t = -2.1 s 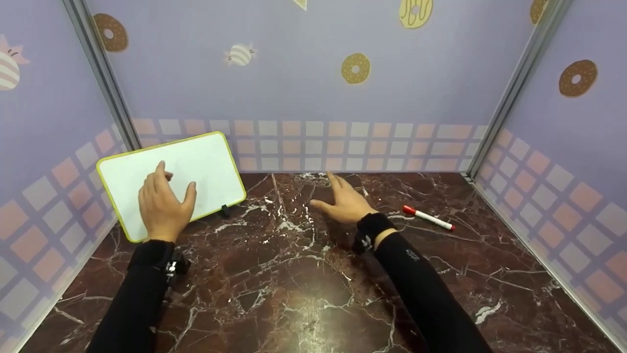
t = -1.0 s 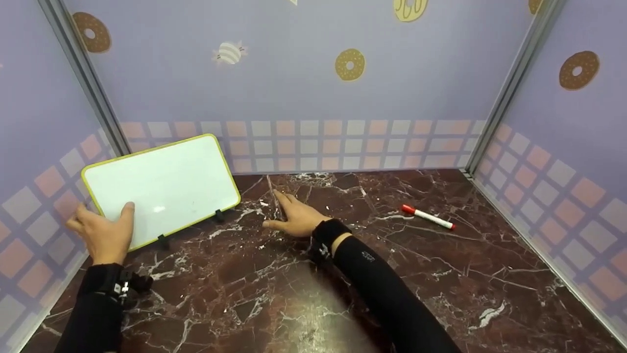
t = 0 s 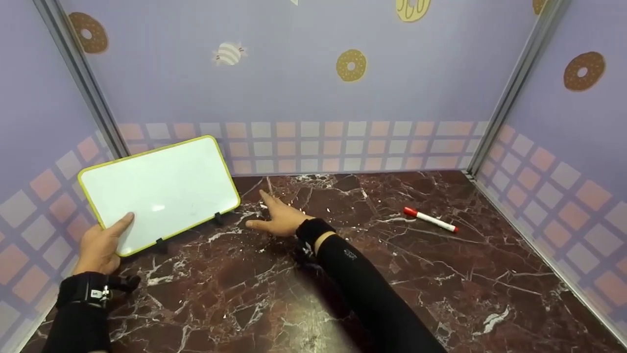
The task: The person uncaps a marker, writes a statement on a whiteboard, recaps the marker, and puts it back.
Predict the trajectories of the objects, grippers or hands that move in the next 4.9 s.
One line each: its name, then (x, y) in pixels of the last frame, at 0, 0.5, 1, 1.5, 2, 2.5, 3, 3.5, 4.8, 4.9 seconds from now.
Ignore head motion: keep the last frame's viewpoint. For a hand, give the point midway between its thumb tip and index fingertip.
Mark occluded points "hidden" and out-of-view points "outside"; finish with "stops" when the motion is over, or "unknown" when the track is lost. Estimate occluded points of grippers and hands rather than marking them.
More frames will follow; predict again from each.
yellow-framed whiteboard: (161, 193) (164, 195) (175, 204) (181, 207) (186, 209) (197, 208) (214, 207) (236, 202) (285, 196) (289, 196)
left hand: (129, 212) (129, 214) (136, 217) (143, 217) (148, 218) (160, 218) (177, 215) (200, 210) (249, 202) (252, 201)

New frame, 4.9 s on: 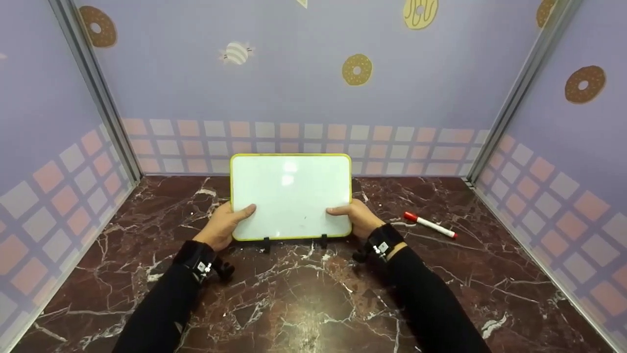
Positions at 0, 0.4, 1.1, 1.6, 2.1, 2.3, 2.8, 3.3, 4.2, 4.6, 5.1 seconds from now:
yellow-framed whiteboard: (291, 196) (303, 196) (313, 197) (315, 198) (320, 199) stops
left hand: (254, 200) (266, 200) (275, 201) (278, 203) (280, 204) (280, 203) (280, 200) (280, 201) (282, 201) (283, 204) (284, 206)
right hand: (321, 204) (333, 203) (342, 206) (344, 206) (348, 208) (347, 208) (347, 207) (347, 206) (350, 206) stops

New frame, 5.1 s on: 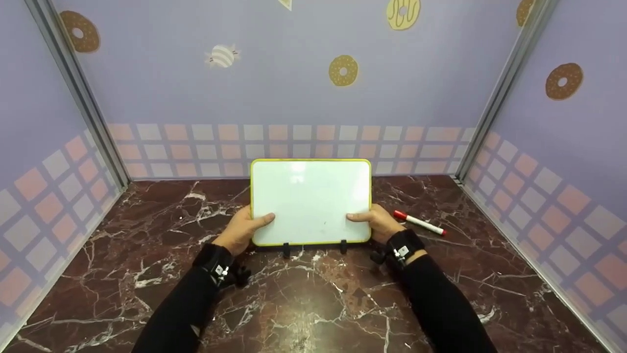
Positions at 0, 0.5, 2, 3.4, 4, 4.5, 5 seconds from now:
white marker with red end: (422, 224) (422, 224) (422, 224) (407, 211) (396, 197) (380, 195) (354, 203)
red marker cap: (400, 215) (400, 215) (400, 215) (397, 198) (391, 176) (375, 170) (346, 180)
left hand: (273, 208) (272, 205) (273, 208) (269, 207) (240, 188) (222, 175) (261, 181)
right hand: (340, 210) (341, 209) (400, 200) (399, 205) (389, 184) (372, 180) (346, 190)

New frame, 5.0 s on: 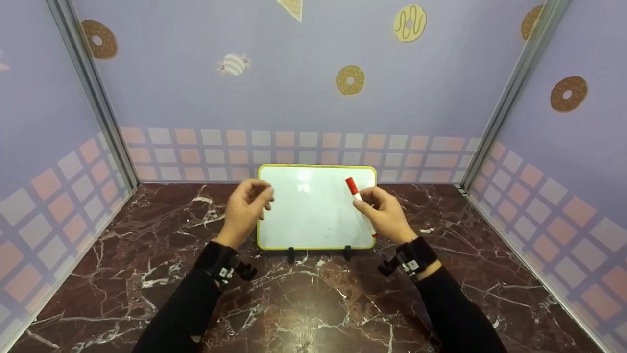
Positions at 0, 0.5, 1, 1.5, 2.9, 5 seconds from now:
white marker with red end: (362, 207) (337, 224) (331, 237) (329, 235) (330, 236) (345, 217)
red marker cap: (352, 186) (323, 209) (316, 223) (308, 227) hidden (281, 215)
left hand: (269, 185) (300, 201) (311, 212) (311, 229) (312, 230) (276, 213)
right hand: (352, 196) (326, 218) (318, 231) (318, 233) (321, 238) (338, 221)

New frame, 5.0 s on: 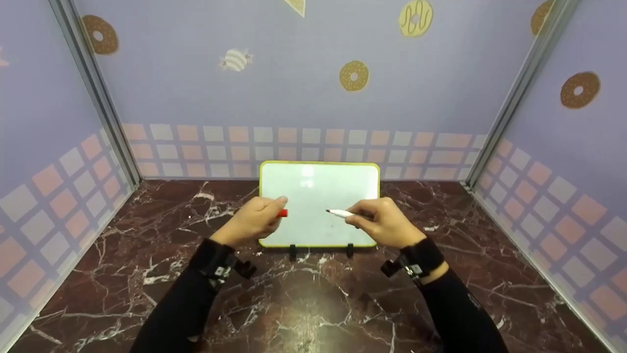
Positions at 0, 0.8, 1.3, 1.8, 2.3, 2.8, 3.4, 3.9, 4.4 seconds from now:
white marker with red end: (348, 215) (347, 213) (347, 213) (345, 213) (350, 203) (358, 195) (358, 192) (358, 193) (350, 199)
red marker cap: (282, 213) (271, 199) (235, 199) (228, 208) (225, 214) (227, 218) stops
left hand: (278, 211) (277, 199) (241, 197) (232, 207) (227, 214) (227, 220) (230, 221) (231, 191) (272, 184)
right hand: (340, 219) (340, 215) (340, 214) (339, 213) (343, 204) (353, 194) (353, 192) (351, 192) (343, 198)

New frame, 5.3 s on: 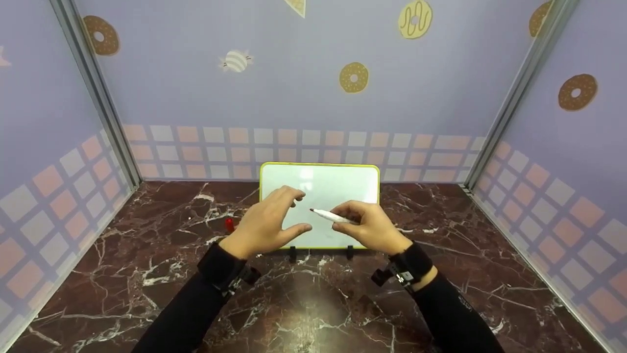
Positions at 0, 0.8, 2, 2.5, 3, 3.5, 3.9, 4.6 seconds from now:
left hand: (304, 207) (313, 223) (306, 221) (310, 222) (314, 225) (313, 222) (298, 207) (264, 185)

